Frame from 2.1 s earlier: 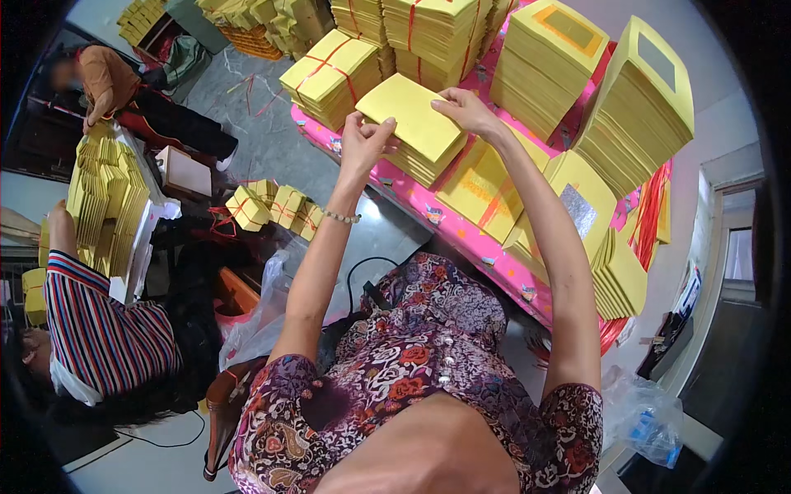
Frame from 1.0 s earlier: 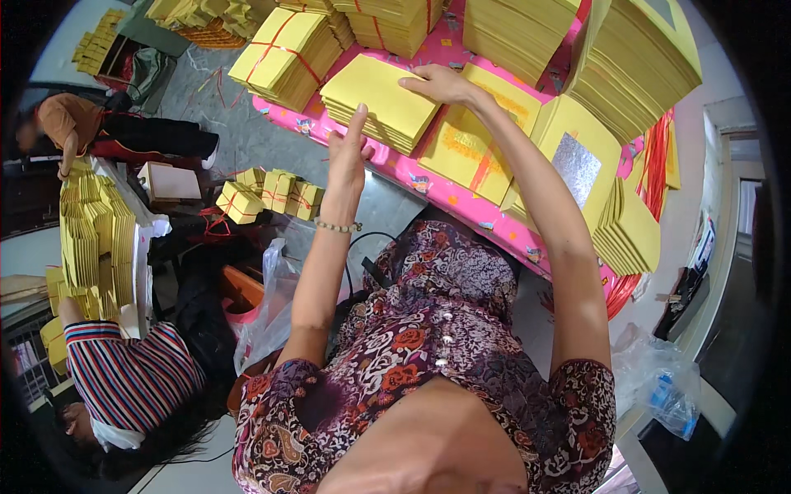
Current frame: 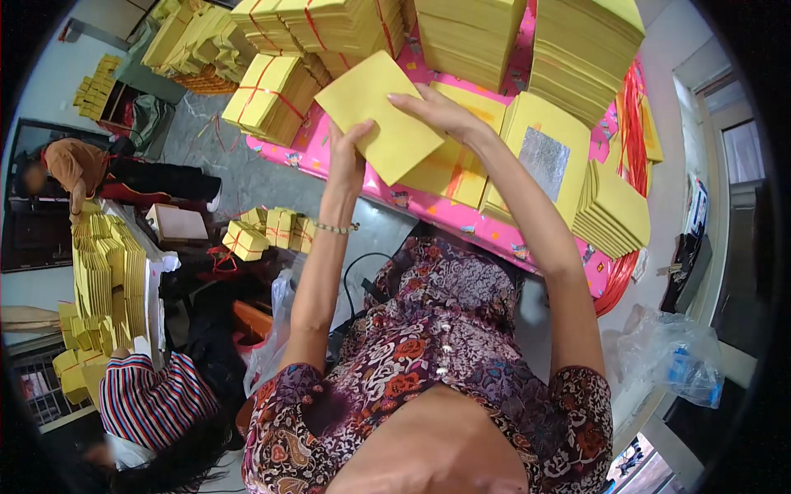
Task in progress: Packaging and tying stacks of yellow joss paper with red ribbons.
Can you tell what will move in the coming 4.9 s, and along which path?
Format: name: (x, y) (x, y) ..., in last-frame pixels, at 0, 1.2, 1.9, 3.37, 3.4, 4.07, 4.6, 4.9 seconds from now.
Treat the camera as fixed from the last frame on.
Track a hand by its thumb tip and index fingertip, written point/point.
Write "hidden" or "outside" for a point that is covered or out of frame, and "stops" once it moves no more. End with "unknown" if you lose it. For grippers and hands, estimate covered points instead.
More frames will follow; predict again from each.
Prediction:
stack of yellow joss paper: (379, 115) (629, 160) (621, 181) (632, 172) (633, 170) (544, 107) (541, 121) (538, 114)
thick stack of folded yellow joss paper: (613, 211) (613, 211) (613, 211) (616, 232) (618, 231) (521, 179) (520, 186) (514, 186)
left hand: (368, 119)/(358, 101) (646, 144)/(632, 146) (640, 173)/(626, 178) (651, 158)/(633, 166) (653, 154)/(635, 164) (560, 85)/(549, 103) (555, 102)/(545, 113) (513, 69)/(525, 95)
right hand: (388, 100)/(388, 93) (593, 249)/(600, 233) (581, 262)/(589, 260) (623, 247)/(622, 241) (627, 246)/(626, 237) (577, 157)/(557, 147) (574, 159)/(564, 150) (576, 160)/(570, 146)

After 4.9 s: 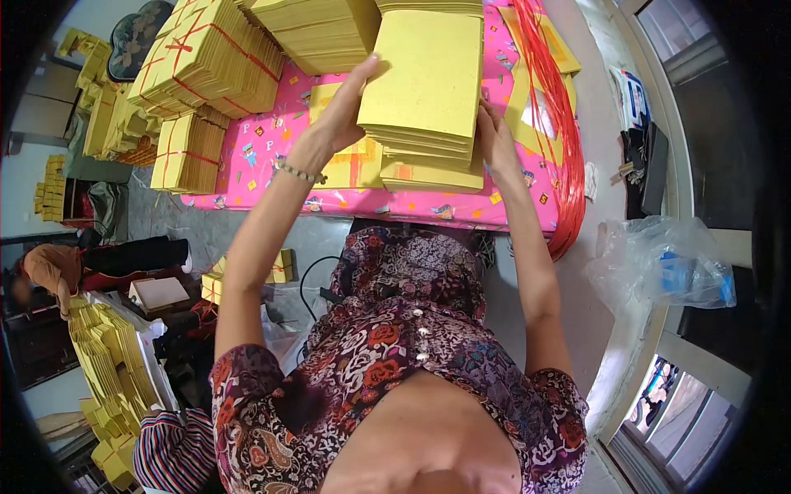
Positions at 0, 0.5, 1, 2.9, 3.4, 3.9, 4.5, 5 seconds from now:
left hand: (376, 54)/(404, 70) (369, 96)/(389, 93) (386, 99)/(402, 98) (371, 112)/(380, 107) unknown
right hand: (479, 108)/(472, 98) (488, 100)/(478, 80) (490, 100)/(476, 89) (475, 176)/(483, 141) (480, 88)/(480, 75) (487, 87)/(477, 73) (467, 113)/(491, 78) (479, 155)/(513, 102)

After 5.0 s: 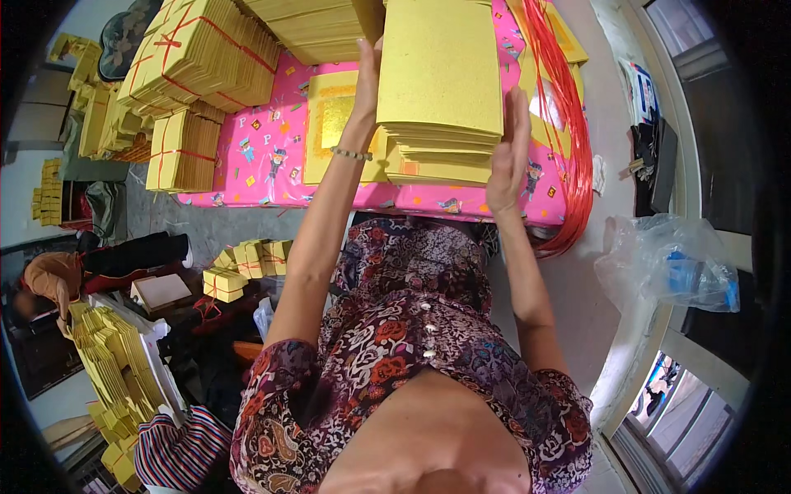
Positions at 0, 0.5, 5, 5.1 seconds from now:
left hand: (365, 39)/(407, 35) (398, 36)/(430, 40) (361, 85)/(383, 80) (370, 69)/(389, 66)
right hand: (491, 149)/(526, 94) (441, 153)/(496, 115) (532, 92)/(545, 90) (534, 91)/(544, 91)

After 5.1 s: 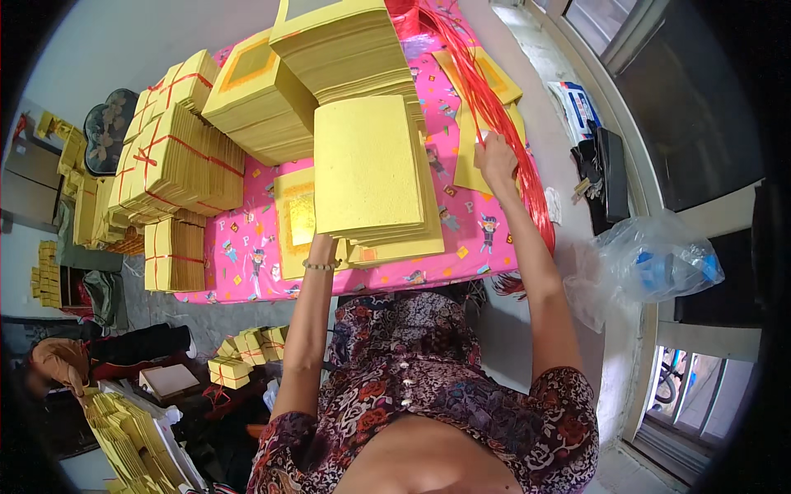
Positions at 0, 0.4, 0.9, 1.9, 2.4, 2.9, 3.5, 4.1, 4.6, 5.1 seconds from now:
stack of yellow joss paper: (368, 168) (374, 169) (374, 169) (374, 169) (374, 169) (377, 172) (369, 172) (366, 185) (376, 161) (393, 166)
red ribbon strand: (477, 123) (490, 110) (405, 60) (372, 90) (372, 154) (376, 157) (366, 156) (364, 178) (385, 190) (299, 131)
left hand: (320, 167)/(338, 158) (308, 170)/(313, 157) (315, 120)/(357, 121) (296, 88)/(327, 73) (274, 162)/(291, 154) (332, 185)/(337, 192) (334, 169)/(350, 171) (339, 174)/(364, 174) (320, 129)/(338, 122) (329, 129)/(342, 122)
right hand: (477, 143)/(487, 139) (496, 129)/(501, 132) (417, 66)/(419, 62) (442, 72)/(402, 74) (470, 158)/(457, 166) (437, 174)/(436, 185) (428, 175)/(434, 183) (429, 173)/(425, 176) (431, 102)/(424, 103) (418, 97)/(413, 96)

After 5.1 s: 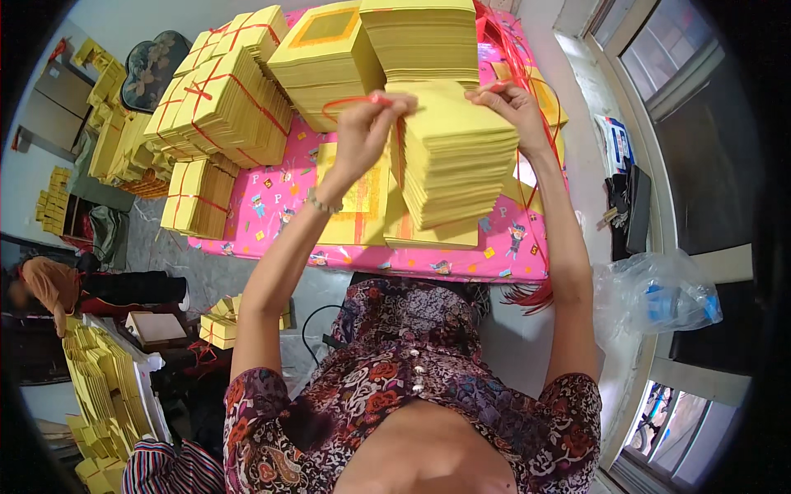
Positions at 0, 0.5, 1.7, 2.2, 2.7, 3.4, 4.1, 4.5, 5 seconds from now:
stack of yellow joss paper: (455, 151) (458, 174) (460, 180) (462, 183) (461, 179) (461, 178) (465, 178) (463, 180) (456, 180)
red ribbon strand: (365, 100) (445, 103) (434, 141) (433, 133) (440, 117) (444, 115) (454, 127) (459, 151) (448, 156)
left hand: (397, 104)/(409, 101) (438, 132)/(442, 125) (481, 145)/(477, 135) (478, 142)/(475, 130) (469, 132)/(457, 122) (467, 133)/(453, 125) (465, 136)/(460, 126) (451, 153)/(455, 147) (436, 158)/(438, 157)
right hand: (482, 97)/(477, 95) (479, 118)/(473, 114) (418, 106)/(416, 111) (424, 107)/(413, 107) (495, 190)/(528, 145) (452, 225)/(507, 167) (496, 109)/(483, 109) (500, 128)/(494, 132) (500, 135)/(494, 141)

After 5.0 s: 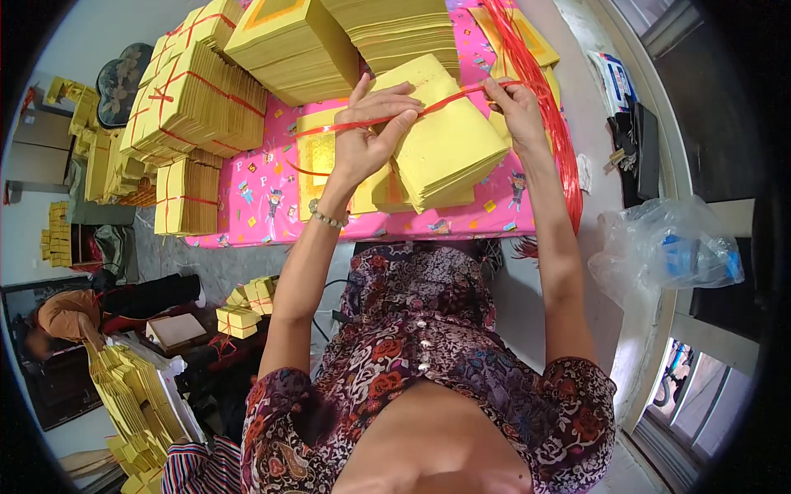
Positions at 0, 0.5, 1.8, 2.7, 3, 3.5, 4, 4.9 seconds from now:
stack of yellow joss paper: (439, 133) (435, 134) (429, 130) (434, 138) (441, 143) (430, 97) (432, 126) (423, 141)
red ribbon strand: (430, 109) (435, 109) (426, 111) (436, 123) (421, 132) (416, 86) (432, 124) (415, 90)
left hand: (415, 112)/(417, 111) (411, 110)/(417, 109) (400, 63)/(401, 74) (396, 81)/(396, 89) (383, 79)/(388, 85) (349, 82)/(362, 76) (352, 108)/(362, 107) (390, 99)/(395, 88)
right hand: (486, 80)/(480, 87) (535, 126)/(534, 124) (457, 204)/(448, 200) (473, 204)/(463, 204) (510, 192)/(500, 186) (523, 76)/(515, 70) (506, 108)/(495, 106) (440, 88)/(434, 78)

